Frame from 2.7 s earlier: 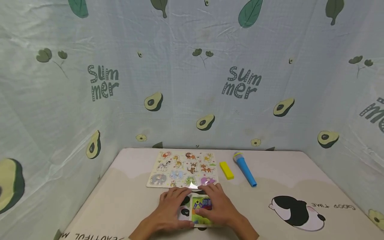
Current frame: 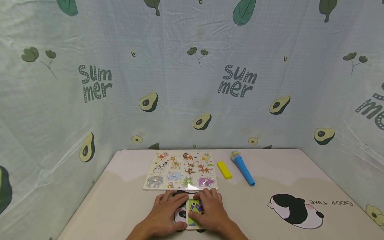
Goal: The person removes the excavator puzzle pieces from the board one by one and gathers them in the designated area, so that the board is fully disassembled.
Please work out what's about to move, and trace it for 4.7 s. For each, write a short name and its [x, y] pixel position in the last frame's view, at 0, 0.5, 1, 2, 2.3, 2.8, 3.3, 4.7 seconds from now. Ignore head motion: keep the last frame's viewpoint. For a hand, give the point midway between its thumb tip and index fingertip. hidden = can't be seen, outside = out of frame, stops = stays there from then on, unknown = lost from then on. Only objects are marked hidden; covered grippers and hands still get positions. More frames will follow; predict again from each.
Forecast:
green puzzle piece with excavator arm: [193, 204] [193, 204] [193, 204] [193, 203] [193, 203] [193, 202] [200, 200] [221, 193]
right hand: [188, 205] [188, 205] [188, 204] [192, 200] [192, 199] [193, 198] [200, 195] [221, 188]

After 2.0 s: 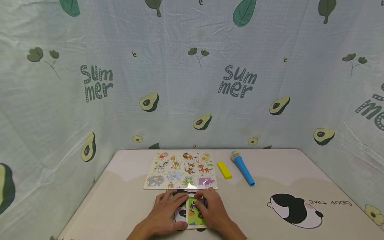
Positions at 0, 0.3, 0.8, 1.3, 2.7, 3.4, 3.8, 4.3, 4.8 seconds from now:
green puzzle piece with excavator arm: [193, 203] [194, 202] [193, 201] [200, 199] [221, 192] stops
right hand: [192, 199] [192, 199] [193, 198] [200, 195] [221, 187] [220, 191] [220, 191] [220, 192] [218, 188]

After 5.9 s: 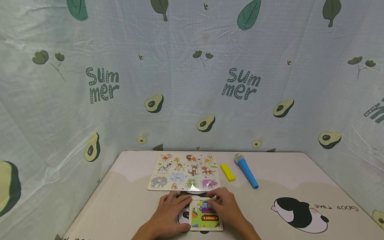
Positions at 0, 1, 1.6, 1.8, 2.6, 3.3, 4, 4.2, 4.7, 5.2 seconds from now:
puzzle piece with excavator cab window: [205, 205] [205, 205] [205, 205] [205, 205] [205, 205] [206, 204] [206, 202] [206, 201] [214, 193] [223, 189]
right hand: [205, 198] [197, 206] [196, 206] [196, 206] [196, 207] [198, 203] [202, 197] [203, 196] [213, 189] [223, 185]

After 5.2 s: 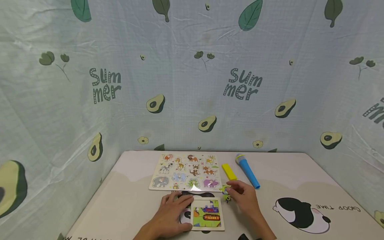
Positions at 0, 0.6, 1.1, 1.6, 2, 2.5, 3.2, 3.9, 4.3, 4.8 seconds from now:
puzzle piece with excavator cab window: [224, 189] [234, 189] [235, 194] [235, 196] [235, 197] [235, 197] [235, 197] hidden hidden [239, 198]
right hand: [224, 185] [234, 185] [236, 189] [236, 192] [236, 193] [236, 195] [236, 195] [225, 192] [212, 199] [205, 206]

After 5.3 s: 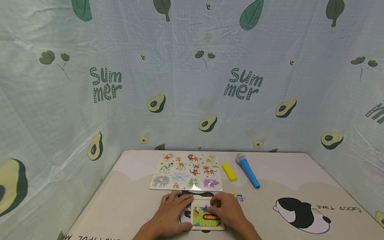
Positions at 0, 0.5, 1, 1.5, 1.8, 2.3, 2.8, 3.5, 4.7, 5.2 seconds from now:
green corner puzzle piece with purple edge: hidden hidden hidden [215, 204] [216, 203] [216, 201] [219, 195] [235, 189] [250, 197] [249, 198]
right hand: [205, 207] [206, 207] [205, 207] [206, 205] [208, 202] [208, 202] [214, 194] [232, 185] [247, 192] [248, 194]

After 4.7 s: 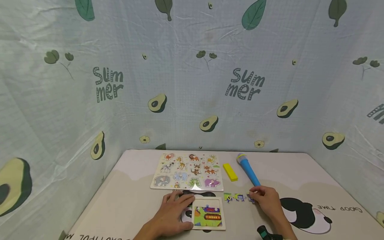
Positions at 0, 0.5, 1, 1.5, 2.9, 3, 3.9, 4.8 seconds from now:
right hand: [248, 192] [249, 194] [249, 195] [250, 192] [197, 210] stops

